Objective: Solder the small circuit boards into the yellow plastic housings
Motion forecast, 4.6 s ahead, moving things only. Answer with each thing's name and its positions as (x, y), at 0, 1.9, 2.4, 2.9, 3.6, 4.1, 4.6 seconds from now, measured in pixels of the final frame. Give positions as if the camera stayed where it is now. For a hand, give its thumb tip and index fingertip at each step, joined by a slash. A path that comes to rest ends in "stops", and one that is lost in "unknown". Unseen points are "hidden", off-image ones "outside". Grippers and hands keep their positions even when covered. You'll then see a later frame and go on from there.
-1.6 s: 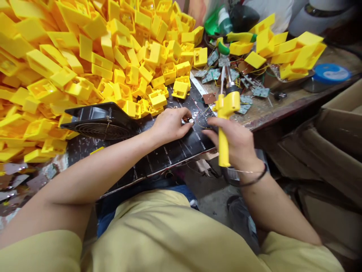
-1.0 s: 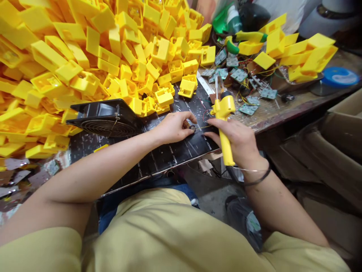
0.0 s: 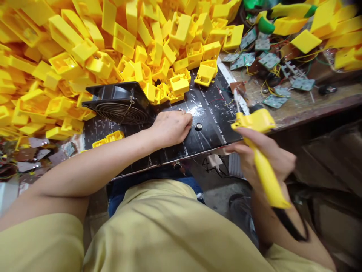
yellow soldering gun: (257, 136) hidden outside (282, 47) (223, 99) (171, 144) (189, 150)
small circuit board with wires: hidden hidden (251, 46) (141, 145) (144, 166) (148, 177) (151, 181)
left hand: (188, 126)/(186, 126) (189, 136)/(186, 139) (253, 55)/(255, 49) (164, 147)/(166, 144) (148, 161)/(163, 133) (155, 164)/(158, 129) (161, 164)/(164, 161)

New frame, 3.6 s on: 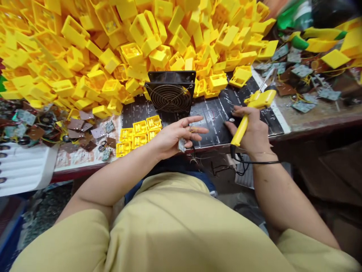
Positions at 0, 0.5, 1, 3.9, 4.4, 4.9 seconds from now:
yellow soldering gun: (269, 91) (227, 120) (246, 123) (253, 169) (265, 161) (247, 124)
small circuit board with wires: (183, 145) (189, 153) (194, 155) (201, 158) stops
left hand: (192, 138)/(202, 119) (200, 141)/(195, 116) (205, 141)/(205, 141) (206, 133)/(205, 135) (206, 133)/(205, 136) (206, 133)/(207, 133)

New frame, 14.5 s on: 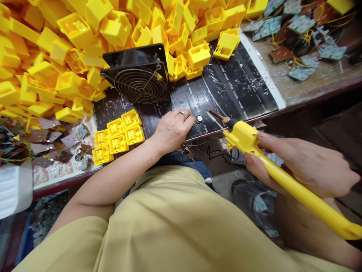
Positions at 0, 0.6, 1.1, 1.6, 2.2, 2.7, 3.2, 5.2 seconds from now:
yellow soldering gun: hidden hidden (257, 148) (234, 121) (217, 100) (221, 101) (231, 96) (245, 162)
small round buzzer: (199, 119) (199, 119) (199, 119) (199, 119) (198, 117) (193, 111) stops

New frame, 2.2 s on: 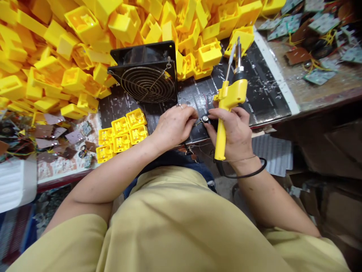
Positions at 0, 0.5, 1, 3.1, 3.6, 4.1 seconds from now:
yellow soldering gun: (227, 102) (232, 103) (243, 99) (255, 170) stops
small round buzzer: (205, 119) (200, 112) (200, 112) (200, 112) (200, 112) (203, 122)
left hand: (192, 119)/(194, 120) (193, 118)/(196, 119) (193, 118)/(194, 120) (195, 123)/(192, 129) stops
right hand: (208, 121)/(209, 111) (212, 119)/(213, 112) (217, 116)/(225, 107) (248, 176)/(249, 163) unknown

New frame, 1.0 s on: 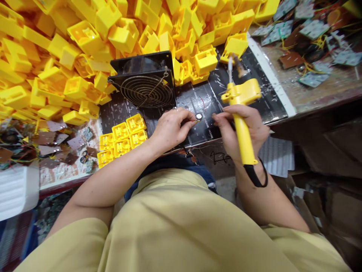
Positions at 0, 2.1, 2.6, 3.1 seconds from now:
yellow soldering gun: (240, 104) (253, 174) stops
small round buzzer: (199, 116) (199, 116) (199, 116) (201, 126)
left hand: (192, 122)/(193, 124) (194, 127)/(192, 132) stops
right hand: (215, 120)/(222, 112) (247, 179)/(247, 167) unknown

